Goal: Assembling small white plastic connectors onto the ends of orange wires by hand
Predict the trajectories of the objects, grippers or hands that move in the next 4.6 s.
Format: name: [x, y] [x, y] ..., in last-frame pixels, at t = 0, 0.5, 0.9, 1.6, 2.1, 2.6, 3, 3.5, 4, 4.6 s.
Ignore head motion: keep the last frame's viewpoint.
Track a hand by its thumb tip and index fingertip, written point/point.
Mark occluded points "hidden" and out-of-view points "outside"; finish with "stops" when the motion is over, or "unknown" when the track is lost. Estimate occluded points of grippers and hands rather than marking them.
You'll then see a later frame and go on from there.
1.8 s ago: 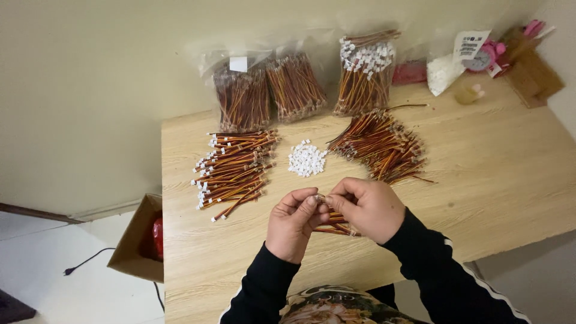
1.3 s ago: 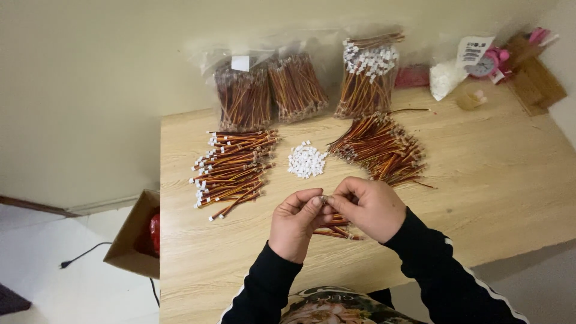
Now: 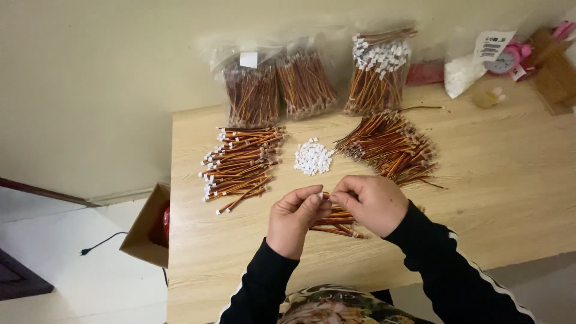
orange wire: [328, 196] [322, 202] [315, 206] hidden hidden hidden hidden hidden hidden hidden
orange wire: hidden hidden hidden hidden hidden [404, 121] [360, 158] [361, 166] [356, 160] [328, 183]
left hand: [316, 199]/[319, 189] [312, 201]/[315, 196] [309, 211]/[310, 209] [294, 211]/[292, 210] [296, 218]/[295, 212] [320, 176]/[315, 158] [355, 167]/[361, 159] [338, 180]/[340, 187] [313, 186]/[315, 190] [320, 184]/[319, 185]
right hand: [334, 197]/[336, 201] [322, 201]/[326, 204] [318, 206]/[324, 212] [406, 149]/[410, 148] [402, 139]/[403, 140] [433, 114]/[434, 106] [363, 164]/[358, 151] [386, 152]/[381, 160] [408, 141]/[416, 123] [333, 181]/[337, 184]

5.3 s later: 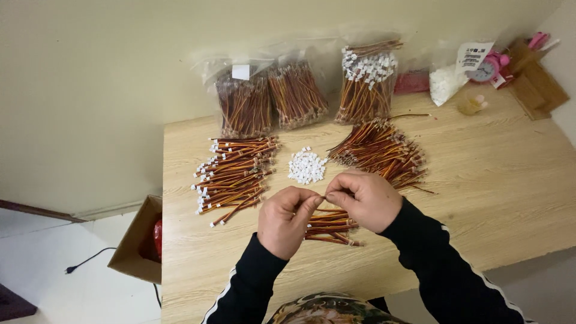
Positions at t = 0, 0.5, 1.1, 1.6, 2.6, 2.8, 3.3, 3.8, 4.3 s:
orange wire: [324, 197] [321, 200] [330, 192] [332, 188] [335, 190] [328, 192] [317, 204] stops
small white plastic connector: hidden hidden hidden hidden hidden [304, 181] [307, 203] [311, 207] [311, 205]
left hand: [317, 196]/[318, 199] [316, 204]/[320, 202] [287, 201]/[283, 196] [292, 184]/[289, 181] [296, 181]/[289, 180] [306, 183]/[305, 181] [300, 201]/[306, 198] [304, 203]/[312, 200] [304, 204]/[311, 199]
right hand: [328, 196]/[331, 197] [328, 201]/[331, 202] [337, 194]/[338, 198] [337, 189]/[338, 192] [340, 191]/[340, 195] [334, 194]/[335, 195] [325, 205]/[328, 206] [326, 209]/[331, 211] [327, 208]/[331, 212]

